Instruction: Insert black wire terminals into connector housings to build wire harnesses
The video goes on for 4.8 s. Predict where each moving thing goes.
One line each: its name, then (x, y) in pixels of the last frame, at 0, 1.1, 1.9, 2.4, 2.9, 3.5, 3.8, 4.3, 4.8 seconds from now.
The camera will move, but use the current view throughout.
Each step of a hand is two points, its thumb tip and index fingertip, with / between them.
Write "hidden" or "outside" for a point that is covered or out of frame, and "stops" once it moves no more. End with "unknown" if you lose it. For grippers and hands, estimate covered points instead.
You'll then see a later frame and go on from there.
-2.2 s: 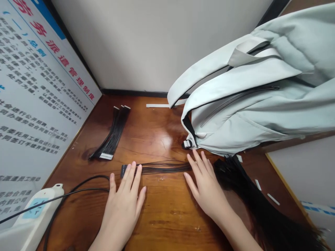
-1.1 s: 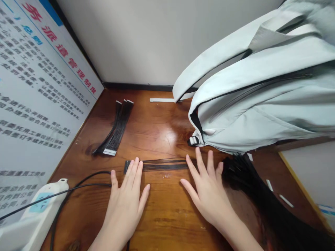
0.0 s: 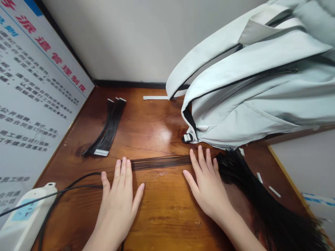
black wire harness with white connector: (159, 162) (162, 162) (162, 165) (169, 168) (162, 171) (108, 124) (111, 124) (110, 123) (110, 127)
left hand: (141, 186)/(131, 161) (140, 183)/(135, 160) (135, 181)/(130, 159) (131, 181)/(132, 177) (115, 207)/(118, 195) (108, 137)/(102, 138) (109, 142)/(103, 143) (104, 147)/(101, 143) (100, 147)/(99, 142)

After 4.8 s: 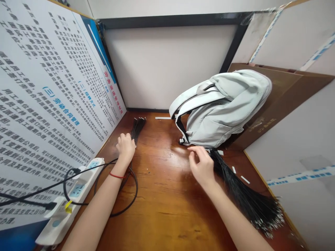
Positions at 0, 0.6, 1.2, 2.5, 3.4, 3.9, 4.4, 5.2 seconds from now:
large bundle of black wires: (238, 186) (238, 186) (238, 186) (217, 195) (235, 192) (233, 189) (239, 191) (242, 208)
black wire harness with loose terminals: hidden hidden hidden hidden hidden hidden (216, 166) (257, 142)
small white connector housing: (245, 180) (234, 169) (240, 171) (238, 167) (237, 165) (214, 151) hidden hidden
left hand: (132, 139)/(131, 137) (165, 165)/(167, 165) (163, 164)/(166, 165) (196, 172)/(204, 167) (209, 159)/(210, 157) (212, 154)/(213, 146) (172, 143)/(172, 142) (195, 139)/(197, 139)
right hand: (194, 151)/(188, 150) (232, 170)/(240, 172) (237, 168)/(239, 170) (228, 210)/(225, 203) (237, 166)/(236, 165) (218, 152)/(215, 150) (207, 158)/(210, 156) (260, 115)/(265, 116)

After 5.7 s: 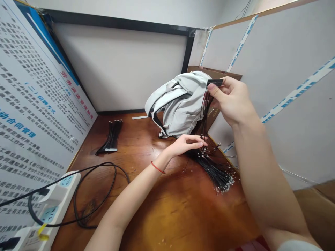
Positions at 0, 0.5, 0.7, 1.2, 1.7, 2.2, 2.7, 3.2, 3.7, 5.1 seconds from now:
large bundle of black wires: (207, 165) (207, 165) (207, 165) (207, 165) (207, 165) (203, 165) (204, 159) (201, 156) (209, 161) (209, 161)
black wire harness with loose terminals: (206, 112) (210, 104) (211, 98) (167, 143) (153, 141) (154, 143) (149, 140) (142, 143) (143, 145) (158, 128)
left hand: (206, 144)/(208, 146) (194, 153)/(196, 154) (186, 149)/(188, 150) (161, 135)/(163, 137) (151, 129)/(151, 131) (150, 130)/(150, 131) (146, 128)/(146, 129) (144, 133)/(145, 133) (142, 132)/(143, 134) (151, 132)/(151, 136)
right hand: (205, 85)/(208, 87) (222, 70)/(222, 74) (224, 57)/(224, 64) (153, 127)/(155, 133) (155, 135)/(157, 141) (184, 155)/(179, 157) (185, 169)/(178, 167) (198, 168)/(196, 170) (164, 131)/(160, 130) (161, 123)/(163, 123)

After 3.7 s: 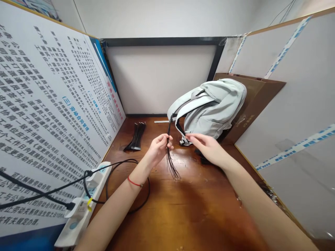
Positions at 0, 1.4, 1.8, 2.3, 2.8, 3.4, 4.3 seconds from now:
black wire harness with loose terminals: (169, 148) (184, 133) (180, 142) (178, 145) (181, 157) (179, 159) (178, 153)
left hand: (168, 136)/(168, 138) (178, 137)/(176, 140) (184, 151)/(181, 155) (183, 154)/(180, 157) (166, 140)/(168, 147) (167, 141)/(168, 142) (163, 141)/(160, 138)
right hand: (190, 138)/(184, 136) (186, 130)/(188, 129) (183, 155)/(189, 150) (184, 157)/(190, 155) (187, 172)/(187, 171) (167, 135)/(166, 136) (165, 143)/(166, 145)

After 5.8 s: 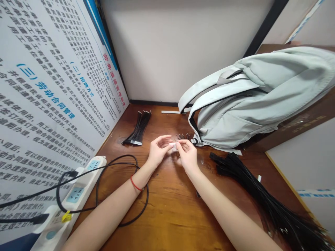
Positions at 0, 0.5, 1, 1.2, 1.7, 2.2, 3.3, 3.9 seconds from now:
small white connector housing: (172, 144) (172, 142) (175, 144) (174, 144) (175, 143) (167, 138) (171, 142) (171, 142)
left hand: (175, 145)/(172, 138) (174, 143)/(170, 140) (176, 145)/(173, 145) (176, 146)/(170, 143) (176, 146)/(170, 143) (170, 140)/(167, 136) (174, 144)/(172, 141) (172, 145)/(171, 142)
right hand: (176, 142)/(177, 142) (172, 143)/(174, 144) (175, 142)/(177, 143) (174, 143)/(177, 143) (178, 141)/(180, 139) (172, 144)/(171, 146) (172, 146)/(172, 150) (172, 146)/(171, 149)

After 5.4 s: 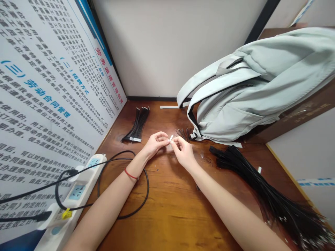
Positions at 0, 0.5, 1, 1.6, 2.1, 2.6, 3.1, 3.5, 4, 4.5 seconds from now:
black wire harness with loose terminals: (187, 153) (187, 152) (186, 152) (193, 161) (193, 161) (192, 160) stops
small white connector housing: (171, 139) (170, 135) (167, 134) stops
left hand: (171, 141)/(167, 138) (169, 137)/(164, 135) stops
right hand: (171, 141)/(171, 146) (169, 142)/(171, 143) (170, 141)/(170, 144) (206, 178)/(205, 182) (203, 183)/(200, 187) (201, 182)/(200, 183) (201, 180)/(199, 181) (199, 174)/(199, 177) (186, 149)/(185, 153) (182, 146)/(181, 147)

